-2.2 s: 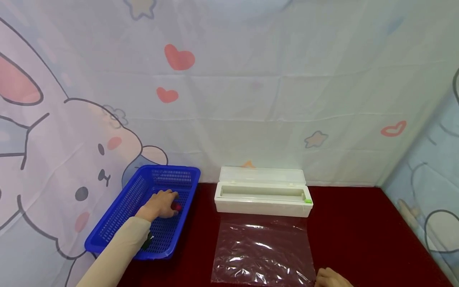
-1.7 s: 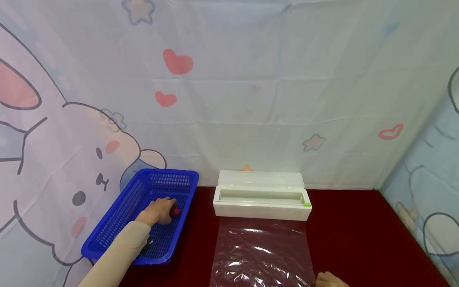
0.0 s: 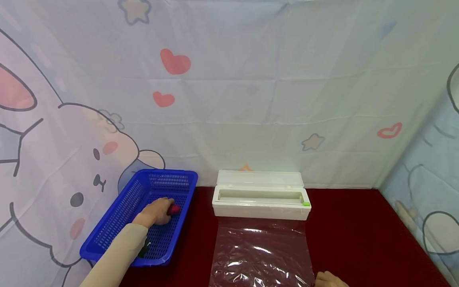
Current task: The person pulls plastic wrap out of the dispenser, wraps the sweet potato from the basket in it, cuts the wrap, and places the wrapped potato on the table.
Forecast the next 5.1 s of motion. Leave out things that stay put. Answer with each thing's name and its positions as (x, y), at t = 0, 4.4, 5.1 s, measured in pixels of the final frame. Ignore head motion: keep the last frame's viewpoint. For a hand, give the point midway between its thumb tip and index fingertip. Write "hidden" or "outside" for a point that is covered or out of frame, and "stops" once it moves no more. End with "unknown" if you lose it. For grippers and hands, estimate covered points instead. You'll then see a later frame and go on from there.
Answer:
purple-red sweet potato: (169, 209) (167, 199) (169, 195)
left hand: (174, 208) (174, 197) (176, 193)

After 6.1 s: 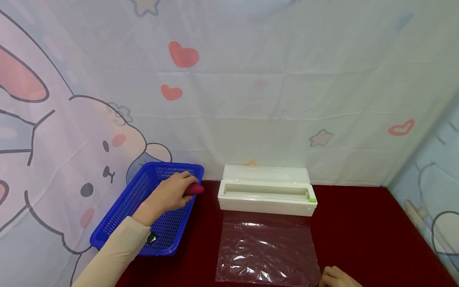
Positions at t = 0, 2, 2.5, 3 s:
purple-red sweet potato: (190, 189) (221, 198) (230, 202) (236, 204)
left hand: (196, 188) (225, 195) (233, 199) (239, 201)

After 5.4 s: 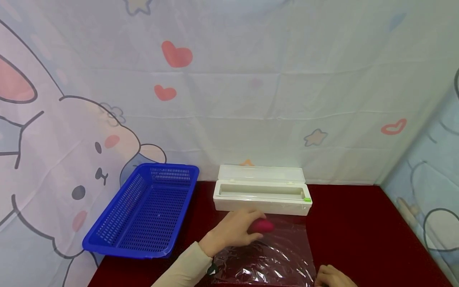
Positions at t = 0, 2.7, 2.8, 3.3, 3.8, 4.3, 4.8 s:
purple-red sweet potato: (259, 226) (265, 240) stops
left hand: (261, 222) (266, 236) (266, 236) (266, 237) (266, 236) (263, 235) (260, 233)

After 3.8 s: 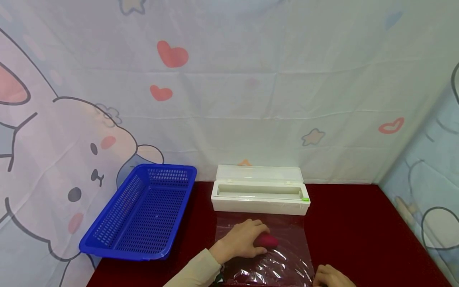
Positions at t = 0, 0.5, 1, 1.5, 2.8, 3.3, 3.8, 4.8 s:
left hand: (264, 237) (262, 235) (258, 233) (251, 231) (226, 253) (220, 269) (219, 274) (214, 274)

